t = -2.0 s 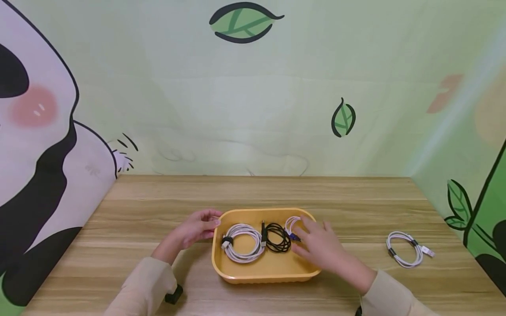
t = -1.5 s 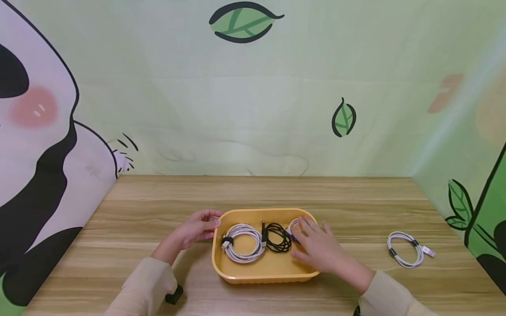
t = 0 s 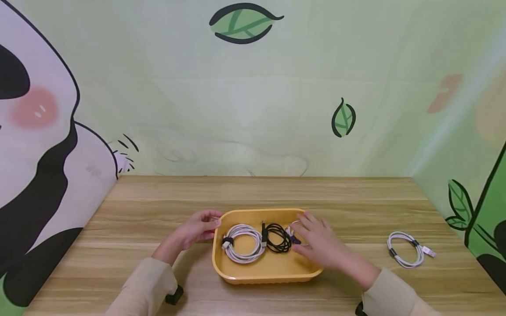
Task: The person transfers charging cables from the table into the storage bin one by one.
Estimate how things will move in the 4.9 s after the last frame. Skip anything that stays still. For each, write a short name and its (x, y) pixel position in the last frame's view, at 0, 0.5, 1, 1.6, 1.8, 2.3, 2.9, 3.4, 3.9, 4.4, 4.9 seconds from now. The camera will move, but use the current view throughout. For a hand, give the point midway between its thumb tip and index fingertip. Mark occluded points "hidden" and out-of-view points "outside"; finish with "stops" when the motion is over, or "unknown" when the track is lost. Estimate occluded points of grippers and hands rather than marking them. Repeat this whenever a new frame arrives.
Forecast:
right hand: (285, 229) (298, 218) (310, 213) (321, 210) (324, 209) (333, 209) (343, 212) (349, 214) (359, 213) (368, 213) (376, 216)

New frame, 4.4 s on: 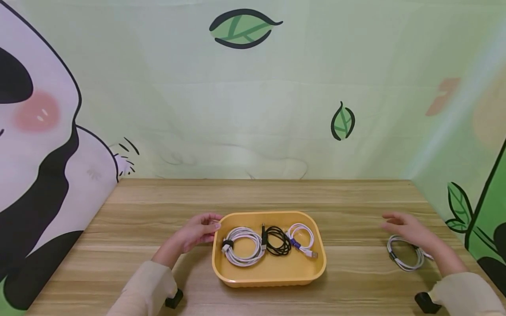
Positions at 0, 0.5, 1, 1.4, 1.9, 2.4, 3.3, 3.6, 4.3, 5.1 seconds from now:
white coiled cable with two gray ties: (406, 252) (406, 252) (406, 252) (406, 252) (407, 252) (406, 252) (401, 251) (400, 250) (396, 247) (388, 242)
right hand: (368, 215) (376, 218) (380, 221) (383, 222) (383, 225) (387, 226) (390, 232) (391, 232) (388, 231) (381, 226)

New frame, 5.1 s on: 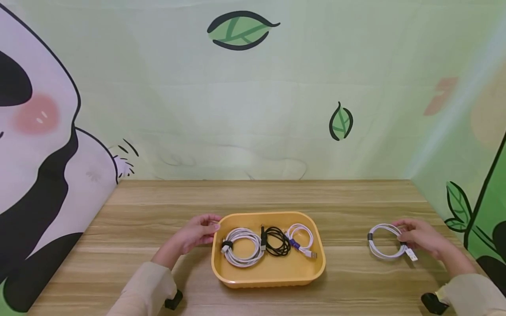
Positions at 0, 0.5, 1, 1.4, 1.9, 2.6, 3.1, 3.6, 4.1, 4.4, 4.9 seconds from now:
white coiled cable with two gray ties: (387, 241) (381, 239) (372, 237) (366, 238) (359, 239) (350, 241) (344, 242) (340, 241) (334, 241) (329, 240) (319, 240)
right hand: (380, 226) (373, 223) (364, 220) (357, 218) (351, 219) (342, 222) (337, 223) (333, 223) (328, 221) (324, 220) (316, 221)

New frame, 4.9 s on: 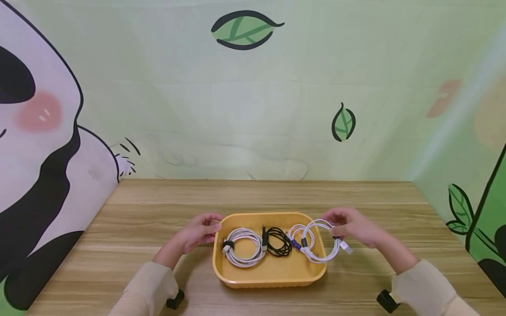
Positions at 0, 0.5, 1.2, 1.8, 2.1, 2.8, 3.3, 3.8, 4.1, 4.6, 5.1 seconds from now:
white coiled cable with two gray ties: (321, 241) (311, 238) (301, 241) (296, 247) (294, 249) (291, 257) (290, 259) (290, 260) (285, 262) stops
right hand: (317, 222) (309, 220) (299, 223) (293, 228) (292, 229) (289, 235) (287, 237) (287, 239) (287, 240) stops

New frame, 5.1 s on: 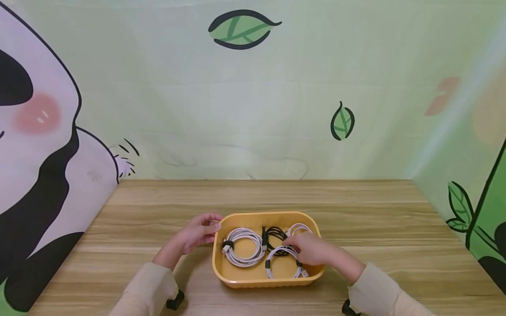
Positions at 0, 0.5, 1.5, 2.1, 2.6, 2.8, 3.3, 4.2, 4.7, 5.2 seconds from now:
right hand: (284, 242) (282, 245) (280, 244) (281, 228) (280, 225) (278, 225) (274, 230) (275, 229) (265, 245) (272, 245)

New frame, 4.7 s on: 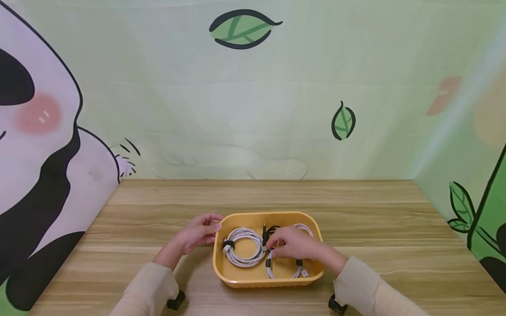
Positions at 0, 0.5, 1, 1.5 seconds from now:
right hand: (265, 245) (272, 245) (276, 243) (277, 239)

